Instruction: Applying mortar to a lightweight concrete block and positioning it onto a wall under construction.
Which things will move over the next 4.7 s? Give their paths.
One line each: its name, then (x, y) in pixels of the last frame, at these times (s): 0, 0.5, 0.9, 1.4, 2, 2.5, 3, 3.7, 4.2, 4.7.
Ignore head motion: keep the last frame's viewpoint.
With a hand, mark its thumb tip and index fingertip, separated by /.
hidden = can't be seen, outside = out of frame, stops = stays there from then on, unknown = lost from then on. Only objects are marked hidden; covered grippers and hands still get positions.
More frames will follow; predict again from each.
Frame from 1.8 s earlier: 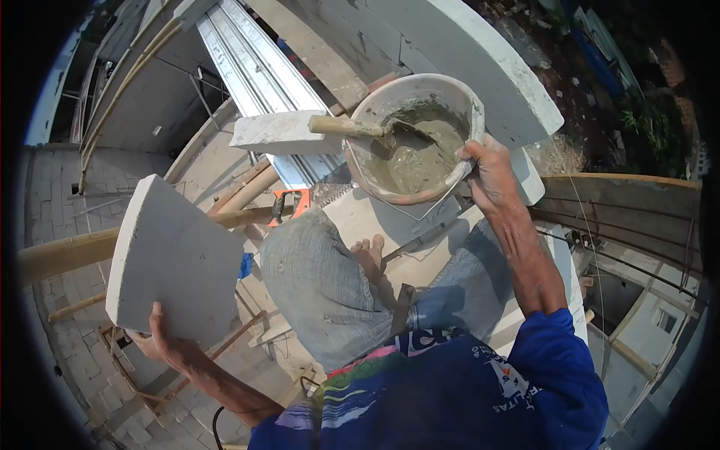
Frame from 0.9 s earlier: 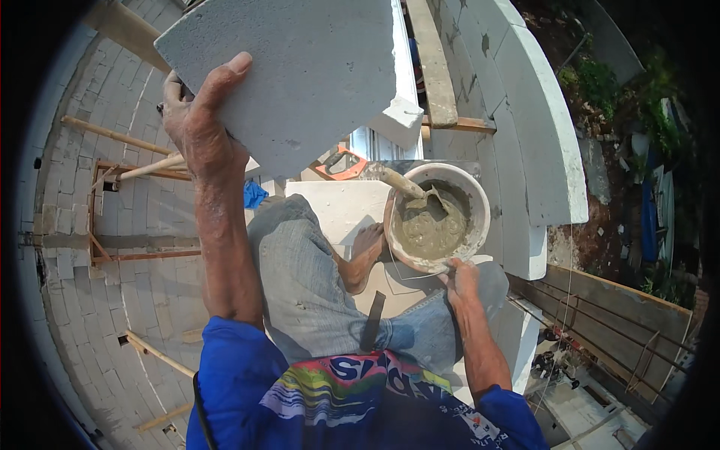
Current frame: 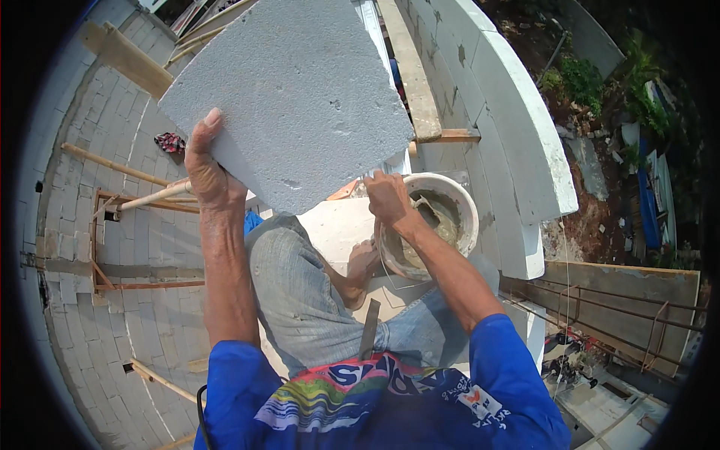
cut white lightweight concrete block: (292, 101) (283, 111) (274, 109) (259, 101) (265, 94) (290, 63) (308, 67) (329, 70) (318, 80) (296, 80)
wooden-handled trowel: (414, 202) (449, 215) (454, 221) (431, 222) (430, 225) (468, 215) (554, 79) outside outside (454, 213)
left hand: (212, 113)/(227, 96) (203, 107)/(215, 92) (196, 122)/(208, 103) (173, 123)/(186, 100) (178, 122)/(190, 100) (195, 109)/(213, 79) (223, 112)/(246, 79) (245, 106)/(278, 69) (241, 114)/(269, 83) (222, 118)/(245, 85)
right hand: (377, 190)/(371, 177) (461, 202)/(463, 191) (464, 224)/(464, 223) (441, 235)/(445, 233) (458, 236)/(459, 228) (505, 254)/(510, 232) (627, 173)/(624, 141) outside outside (486, 226)/(488, 220)

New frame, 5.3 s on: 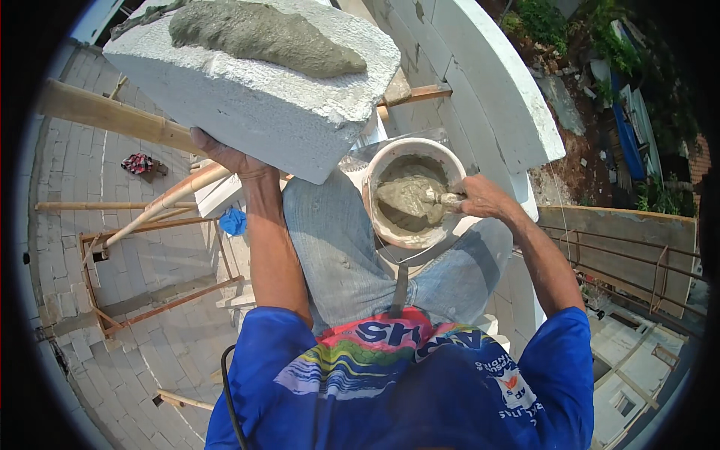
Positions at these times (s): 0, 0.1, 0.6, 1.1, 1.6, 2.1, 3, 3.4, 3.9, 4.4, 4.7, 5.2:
cut white lightweight concrete block: (259, 81) (255, 80) (273, 70) (283, 70) (286, 67) (283, 68) (298, 70) (300, 71) (296, 75) (283, 78) (285, 77) (294, 74)
wooden-handled trowel: (425, 197) (428, 192) (549, 84) outside hidden outside outside outside outside (327, 18) (343, 18) outside
left hand: (192, 140)/(207, 96) (196, 133)/(211, 94) (204, 128)/(217, 94) (210, 122)/(225, 86) (212, 120)/(230, 82) (214, 117)/(228, 84) (225, 109)/(246, 70) (227, 107)/(246, 70) (222, 118)/(249, 73) (223, 116)/(240, 77) (221, 115)/(243, 73) (226, 112)/(247, 74)
right hand: (461, 207)/(458, 196) (472, 208)/(467, 192) (625, 167)/(629, 126) unknown

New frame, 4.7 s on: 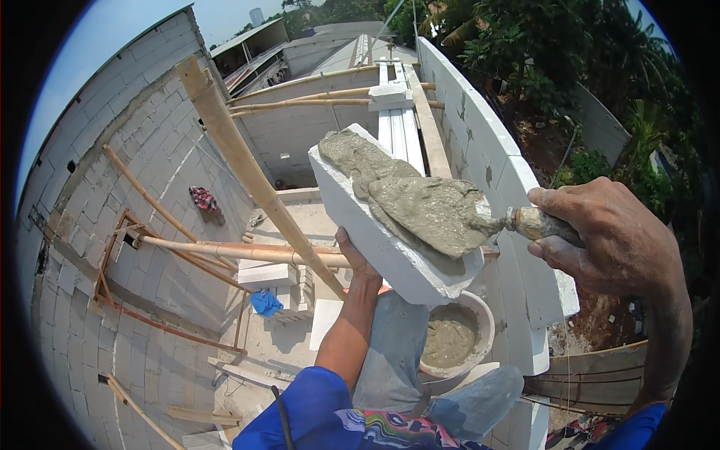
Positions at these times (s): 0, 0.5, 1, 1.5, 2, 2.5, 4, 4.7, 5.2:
cut white lightweight concrete block: (394, 216) (400, 216) (399, 217) (395, 221) (399, 213) (408, 211) (421, 212) (379, 193) (388, 184)
wooden-handled trowel: (467, 218) (464, 173) (450, 146) (460, 188) (502, 249) (499, 266) (420, 153) (494, 330) (451, 335)
left hand: (340, 222)/(364, 198) (343, 221)/(366, 200) (347, 218)/(371, 197) (348, 224)/(372, 199) (344, 219)/(368, 198) (346, 222)/(366, 203) (367, 217)/(387, 196) (349, 210)/(377, 190) (353, 189)/(385, 175)
right hand: (553, 254)/(543, 211) (548, 194)/(539, 154) (515, 157)/(512, 129) (511, 187)/(521, 203) (552, 256)/(548, 228) (542, 297)/(542, 260) (447, 177)/(453, 156) (524, 351)/(526, 338) (476, 355)/(487, 345)

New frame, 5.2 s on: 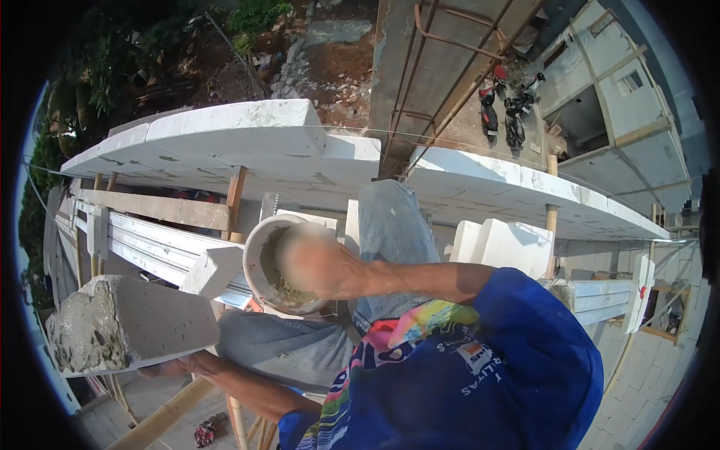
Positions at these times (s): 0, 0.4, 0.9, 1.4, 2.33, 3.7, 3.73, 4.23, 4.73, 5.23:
cut white lightweight concrete block: (133, 324) (139, 217) (310, 111) (434, 71) (534, 110) (497, 135) (496, 136) (470, 147) (465, 147) (464, 146)
wooden-handled trowel: (295, 264) (302, 253) hidden hidden (301, 247) stops
left hand: (140, 360)/(125, 327) (142, 318)/(126, 275) (217, 225)/(228, 149) (255, 224)/(282, 119) (496, 215)/(423, 93) (248, 302)/(245, 256) (239, 305)/(235, 263) (215, 313)/(205, 292) (217, 313)/(204, 293) (218, 307)/(205, 289)
right hand: (300, 272)/(290, 257) (325, 252)/(317, 209) (388, 287)/(411, 188) (507, 207)/(499, 160) (582, 230)/(625, 189) (525, 152)/(527, 111) (521, 152)/(523, 111) (496, 160)/(498, 118) (490, 162)/(493, 120) (487, 160)/(489, 118)

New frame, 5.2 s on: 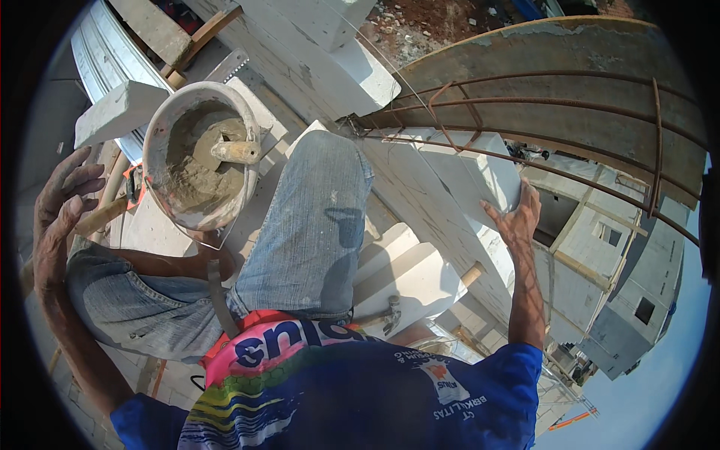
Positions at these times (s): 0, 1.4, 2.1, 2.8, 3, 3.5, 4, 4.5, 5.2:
left hand: (77, 201)/(83, 150) (82, 205)/(76, 160) (84, 201)/(79, 154) (83, 193)/(88, 140) (98, 183)/(103, 112) (405, 95)/(393, 73) (386, 94)/(383, 79) (381, 86)/(378, 74) (395, 97)/(396, 90)
right hand: (484, 204)/(522, 175) (488, 206)/(519, 172) (485, 208)/(519, 173) (480, 206)/(523, 168) (482, 203)/(524, 169) (478, 196)/(522, 161) (426, 197)/(438, 185) (408, 146)/(404, 144) (421, 148)/(420, 144)

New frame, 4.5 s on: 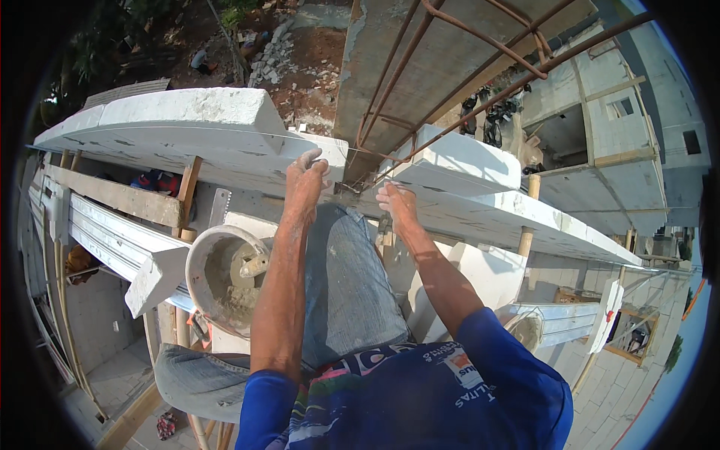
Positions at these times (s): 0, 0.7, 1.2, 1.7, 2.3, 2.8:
left hand: (323, 156)/(318, 147) (349, 151)/(348, 144) (354, 145)/(353, 147) (336, 128)/(328, 123) (365, 110)/(361, 87) (363, 107)/(361, 88)
right hand: (387, 179)/(385, 179) (398, 174)/(396, 171) (389, 176)/(394, 166) (384, 178)/(395, 162) stops

